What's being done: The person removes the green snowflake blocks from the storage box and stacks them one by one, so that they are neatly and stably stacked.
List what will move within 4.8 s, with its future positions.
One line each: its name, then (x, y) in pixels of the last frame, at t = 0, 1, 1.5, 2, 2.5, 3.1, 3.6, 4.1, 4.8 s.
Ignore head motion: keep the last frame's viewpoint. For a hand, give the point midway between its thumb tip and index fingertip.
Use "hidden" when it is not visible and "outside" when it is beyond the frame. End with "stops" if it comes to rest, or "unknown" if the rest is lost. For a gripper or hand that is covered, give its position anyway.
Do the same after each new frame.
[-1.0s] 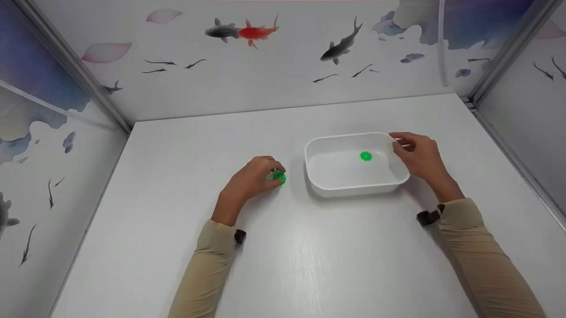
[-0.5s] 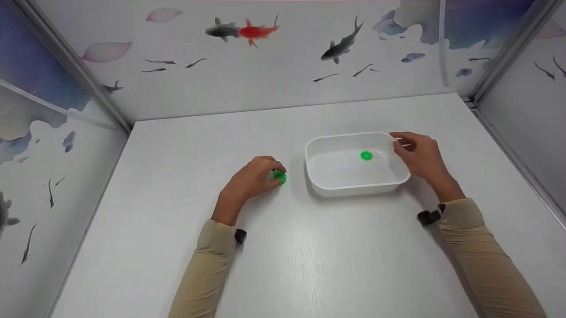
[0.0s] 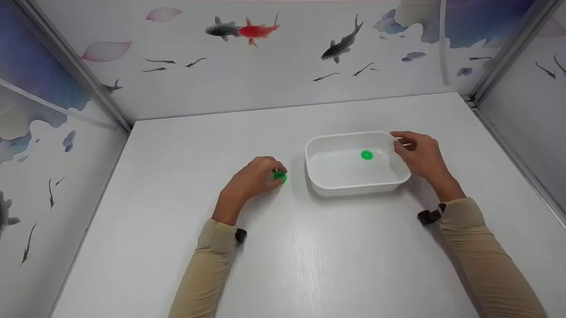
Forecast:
left hand: (288, 179) (299, 166) (323, 158) (348, 157) (361, 156) (379, 156) (371, 163) stops

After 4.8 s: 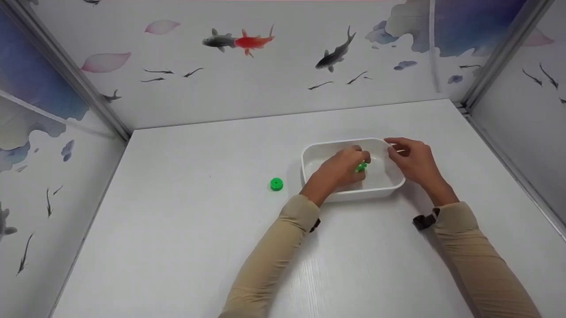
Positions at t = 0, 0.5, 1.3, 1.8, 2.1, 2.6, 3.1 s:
green snowflake block: (361, 167) (340, 164) (294, 167) (278, 172) (275, 179) stops
left hand: (369, 169) (349, 167) (304, 169) (288, 174) (285, 181) stops

